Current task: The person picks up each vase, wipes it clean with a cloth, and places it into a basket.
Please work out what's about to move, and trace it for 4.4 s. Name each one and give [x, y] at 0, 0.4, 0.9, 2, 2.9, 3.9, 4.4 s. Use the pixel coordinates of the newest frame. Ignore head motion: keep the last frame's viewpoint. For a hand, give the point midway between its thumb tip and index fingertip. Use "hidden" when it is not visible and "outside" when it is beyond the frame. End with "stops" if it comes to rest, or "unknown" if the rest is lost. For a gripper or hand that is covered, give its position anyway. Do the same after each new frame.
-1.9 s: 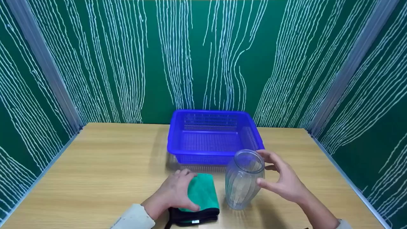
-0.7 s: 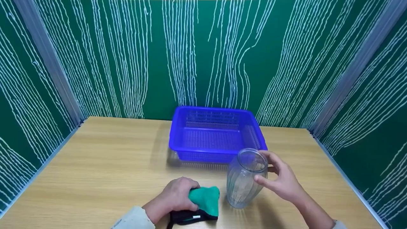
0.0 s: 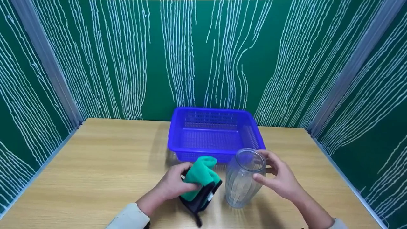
green cloth with black trim: [201, 183] [215, 175] [228, 173] [231, 175] [229, 179] [224, 189] [221, 195]
left hand: [207, 178] [220, 169] [235, 163] [245, 164] [242, 173] [239, 181] [237, 189]

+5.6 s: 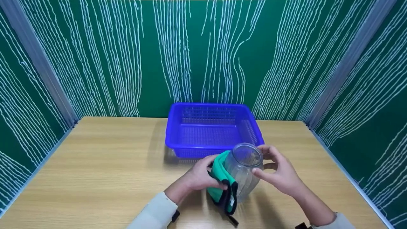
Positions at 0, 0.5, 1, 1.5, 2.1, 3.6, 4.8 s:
green cloth with black trim: [223, 180] [227, 172] [226, 172] [226, 174] [224, 177] [219, 192] [224, 172]
left hand: [235, 170] [240, 158] [242, 159] [241, 163] [239, 167] [236, 182] [238, 158]

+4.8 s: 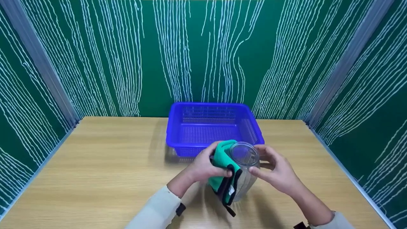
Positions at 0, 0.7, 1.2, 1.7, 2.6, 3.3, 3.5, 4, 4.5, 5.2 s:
green cloth with black trim: [225, 170] [225, 169] [223, 173] [221, 179] [217, 188] [220, 173] [222, 170] [224, 168] [222, 172] [220, 180]
left hand: [238, 156] [240, 157] [238, 162] [237, 168] [235, 179] [234, 161] [236, 155] [241, 155] [237, 162] [235, 169]

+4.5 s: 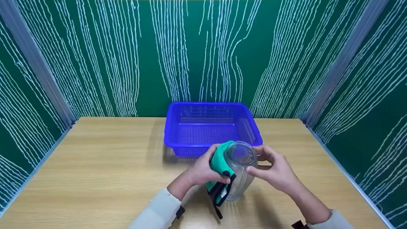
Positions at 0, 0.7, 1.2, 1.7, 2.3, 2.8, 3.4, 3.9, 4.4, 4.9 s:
green cloth with black trim: [221, 171] [219, 179] [216, 186] [216, 187] [217, 173] [223, 167] [222, 169] [219, 176] [215, 186] [215, 188]
left hand: [236, 162] [234, 169] [235, 177] [234, 177] [230, 159] [240, 152] [239, 155] [235, 167] [233, 178] [232, 179]

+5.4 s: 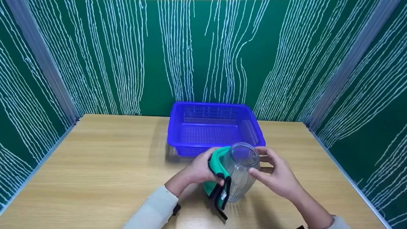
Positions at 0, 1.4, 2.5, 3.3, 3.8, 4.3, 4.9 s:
green cloth with black trim: [218, 176] [224, 168] [220, 173] [217, 184] [214, 187] [214, 188] [211, 180]
left hand: [233, 164] [243, 153] [238, 164] [235, 174] [233, 178] [231, 181] [227, 169]

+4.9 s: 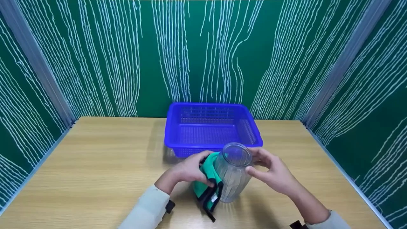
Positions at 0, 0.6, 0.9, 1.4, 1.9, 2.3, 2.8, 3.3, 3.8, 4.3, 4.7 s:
green cloth with black trim: [209, 180] [214, 173] [218, 171] [219, 169] [220, 167] [219, 168] [217, 171] [215, 176] [214, 179] [212, 184] [211, 187]
left hand: [225, 169] [229, 159] [234, 155] [237, 153] [237, 153] [236, 155] [233, 159] [230, 168] [229, 171] [229, 176] [228, 179]

